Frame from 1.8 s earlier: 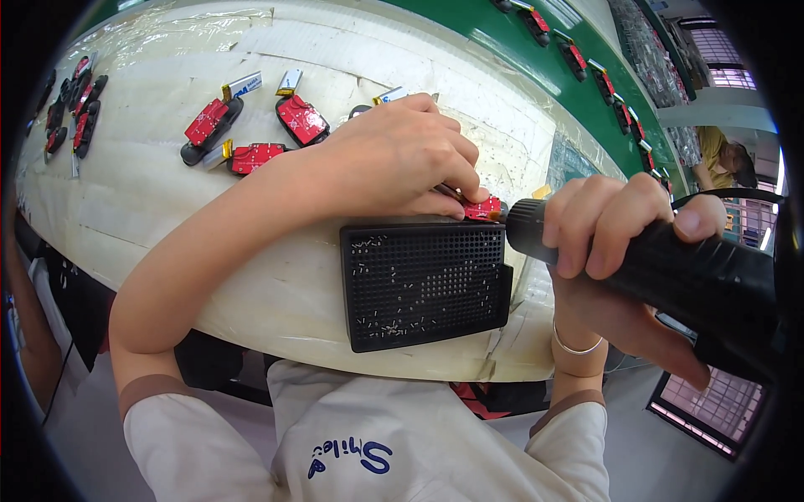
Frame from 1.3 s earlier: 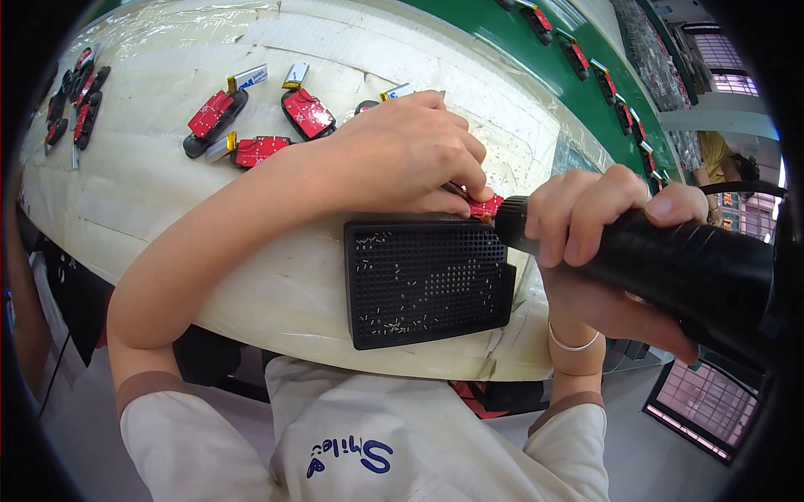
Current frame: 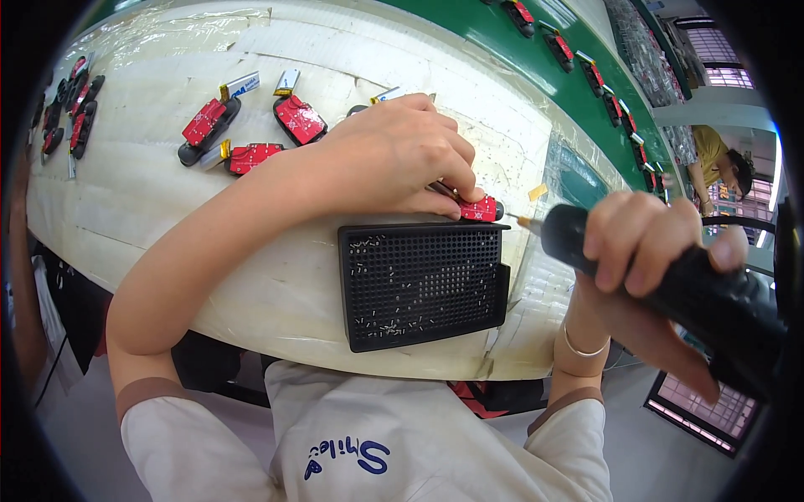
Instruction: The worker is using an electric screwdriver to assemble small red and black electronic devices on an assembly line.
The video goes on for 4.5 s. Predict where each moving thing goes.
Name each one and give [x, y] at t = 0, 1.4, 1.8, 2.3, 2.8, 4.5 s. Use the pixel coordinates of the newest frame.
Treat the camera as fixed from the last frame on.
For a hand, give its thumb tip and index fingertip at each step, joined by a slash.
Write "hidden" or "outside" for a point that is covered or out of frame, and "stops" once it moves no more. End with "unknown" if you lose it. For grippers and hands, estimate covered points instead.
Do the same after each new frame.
black electric screwdriver: [666, 282] [635, 271] [671, 301] [690, 269] [673, 220] [633, 298]
red and black device: [477, 208] [373, 168] stops
red and black device: hidden hidden outside [484, 167] [482, 197] [480, 197]
left hand: [446, 212]/[466, 197] [409, 71]/[407, 56] outside [469, 167]/[475, 151] [476, 203]/[475, 183] [461, 200]/[496, 183]
right hand: [674, 434]/[725, 254] [665, 390]/[656, 237] [675, 419]/[697, 271] [696, 390]/[724, 240] [679, 329]/[655, 163] [657, 409]/[643, 268]

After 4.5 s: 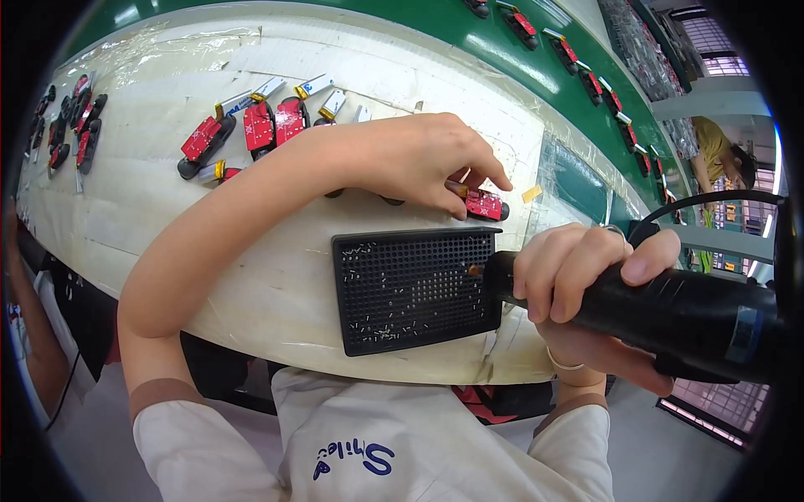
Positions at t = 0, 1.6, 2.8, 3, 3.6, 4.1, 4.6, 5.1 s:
black electric screwdriver: [634, 305] [661, 317] [674, 250] [671, 227] [643, 153] [636, 134] [639, 144] [646, 155]
red and black device: [205, 143] [205, 143] [205, 143] [205, 143] [205, 143] [98, 152] hidden hidden
red and black device: [231, 174] [231, 174] [231, 174] [231, 174] [231, 174] [130, 164] hidden hidden
red and black device: [259, 128] [259, 128] [259, 128] [259, 128] [259, 128] [146, 114] hidden hidden
red and black device: [291, 122] [291, 122] [291, 122] [291, 122] [291, 122] [164, 98] hidden hidden
red and black device: [482, 203] [492, 203] [482, 212] [482, 203] [451, 125] [252, 34] [123, 41] hidden
left hand: [462, 207]/[498, 188] [419, 277]/[418, 268] [455, 222]/[471, 210] [454, 214]/[470, 200] [426, 150]/[440, 124] [250, 55]/[247, 24] [130, 44]/[115, 45] [112, 39]/[97, 37]
right hand: [659, 421]/[644, 274] [690, 425]/[692, 282] [688, 370]/[643, 190] [693, 353]/[636, 168] [644, 198]/[609, 113] [614, 129]/[604, 105] [615, 140]/[606, 113] [622, 158]/[610, 124]

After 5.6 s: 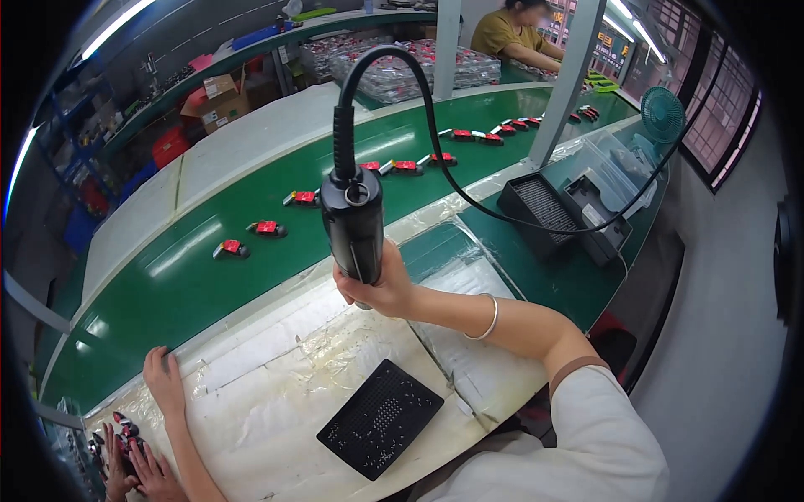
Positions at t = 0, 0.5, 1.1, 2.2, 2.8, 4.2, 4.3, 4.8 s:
black electric screwdriver: [354, 232] [348, 231] [374, 233] [382, 228] [378, 218] [414, 368] [413, 373] [408, 383]
red and black device: [232, 248] [232, 248] [232, 248] [308, 230] [298, 270] [326, 371] [326, 371] [346, 374]
red and black device: [266, 228] [266, 228] [266, 228] [300, 216] [280, 262] [323, 327] stops
red and black device: [304, 198] [304, 198] [304, 198] [291, 205] [275, 256] [302, 317] stops
left hand: [168, 358]/[164, 351] [168, 359]/[163, 352] [173, 361]/[167, 354] [314, 237]/[302, 224] [307, 279]/[293, 264] [415, 470]/[397, 440] [380, 443]/[369, 424] [356, 371]/[353, 351]
right hand: [329, 283]/[329, 240] [325, 282]/[328, 246] [351, 278]/[348, 244] [351, 276]/[346, 242] [357, 258]/[350, 224] [513, 408]/[376, 352] [510, 418]/[376, 358] [512, 431]/[370, 368]

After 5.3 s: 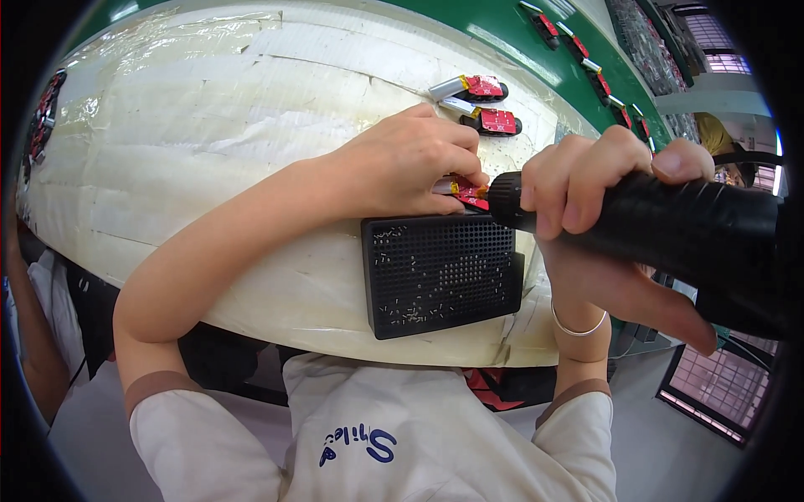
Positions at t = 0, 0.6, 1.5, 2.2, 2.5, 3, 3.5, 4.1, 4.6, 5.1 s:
black electric screwdriver: [634, 223] [621, 214] [625, 290] [647, 209] [645, 198] [633, 295] [637, 301] [634, 309] [630, 312] [647, 248]
red and black device: [470, 193] [469, 195] [468, 193] [470, 194] [472, 195] hidden hidden [352, 112] stops
red and black device: [495, 122] [495, 122] [495, 122] [495, 122] [495, 122] [497, 122] [488, 190] [485, 199] stops
left hand: [452, 209]/[466, 184] [462, 210]/[466, 185] [449, 207]/[470, 181] [446, 210]/[468, 188] [447, 212]/[468, 187] [448, 160]/[485, 125] [452, 204]/[485, 190] [451, 245]/[437, 243] [449, 206]/[490, 189] [452, 206]/[489, 195]
right hand: [701, 391]/[682, 124] [698, 366]/[653, 123] [656, 420]/[653, 254] [697, 331]/[666, 152] [700, 313]/[659, 136] [667, 423]/[670, 263] [659, 421]/[650, 264] [655, 430]/[667, 281] [643, 429]/[645, 279] [674, 389]/[669, 206]

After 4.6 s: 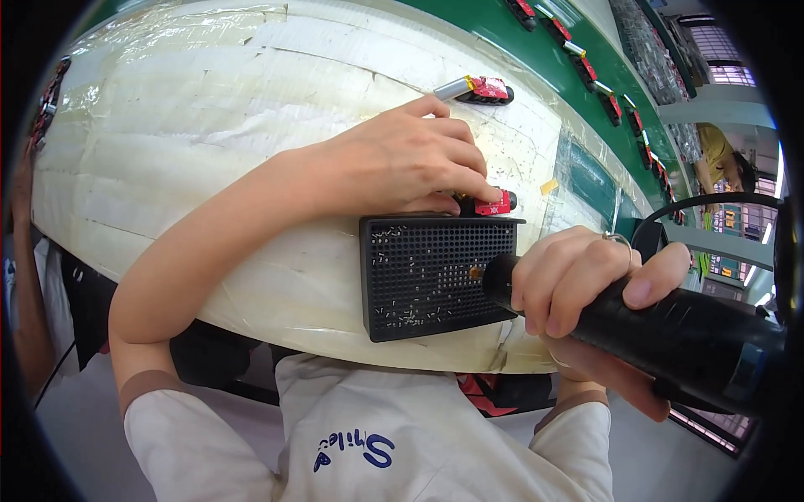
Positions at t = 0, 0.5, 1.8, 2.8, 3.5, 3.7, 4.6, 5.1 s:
black electric screwdriver: [634, 320] [652, 256] [642, 311] [679, 216] [697, 231] [695, 269] [706, 246] [684, 235]
red and black device: [491, 202] [492, 206] [481, 198] [482, 200] hidden hidden [441, 207] [441, 207]
red and black device: [487, 90] [487, 90] [487, 90] [487, 90] [487, 90] [487, 90] [494, 172] [495, 180]
left hand: [451, 208]/[494, 193] [454, 208]/[492, 198] [445, 204]/[482, 193] [438, 209]/[472, 197] [480, 193]/[490, 171] [477, 213]/[487, 195] [457, 175]/[478, 157] [465, 187]/[474, 176]
right hand: [643, 438]/[651, 287] [673, 398]/[677, 215] [650, 432]/[656, 273] [678, 346]/[658, 165] [699, 330]/[680, 173] [694, 385]/[706, 226] [705, 356]/[704, 199] [676, 347]/[655, 172]

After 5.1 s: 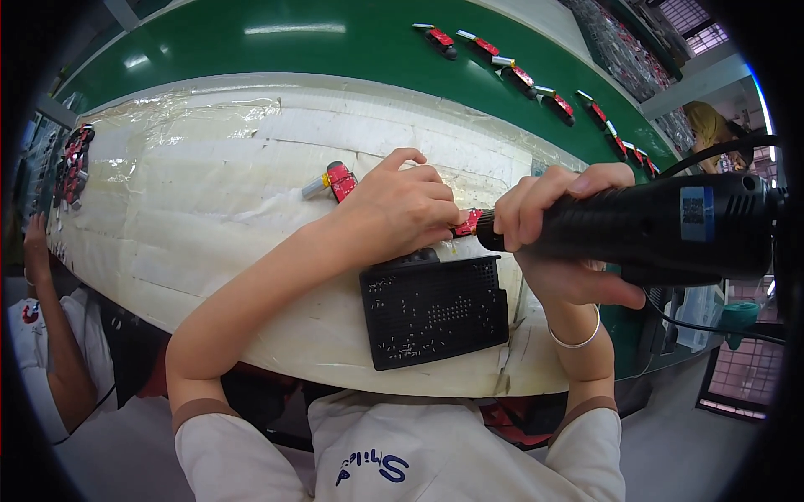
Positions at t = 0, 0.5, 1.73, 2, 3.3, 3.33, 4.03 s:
black electric screwdriver: [624, 230] [615, 221] [598, 307] [610, 310] [630, 180] [627, 173] [605, 148]
red and black device: [342, 182] [342, 182] [342, 182] [342, 182] [342, 182] [342, 182] [220, 138]
red and black device: [469, 223] [467, 222] [463, 245] [460, 242] [453, 186] [451, 184] [297, 124]
left hand: [446, 234]/[452, 223] [444, 233]/[448, 221] [442, 253]/[451, 235] [444, 251]/[447, 234] [439, 206]/[437, 192] [436, 199]/[433, 185] [276, 143]/[280, 118]
right hand: [646, 338]/[582, 182] [649, 328]/[576, 177] [636, 407]/[577, 266] [643, 417]/[599, 271] [655, 237]/[600, 144] [645, 220]/[596, 140] [602, 173]/[576, 123]

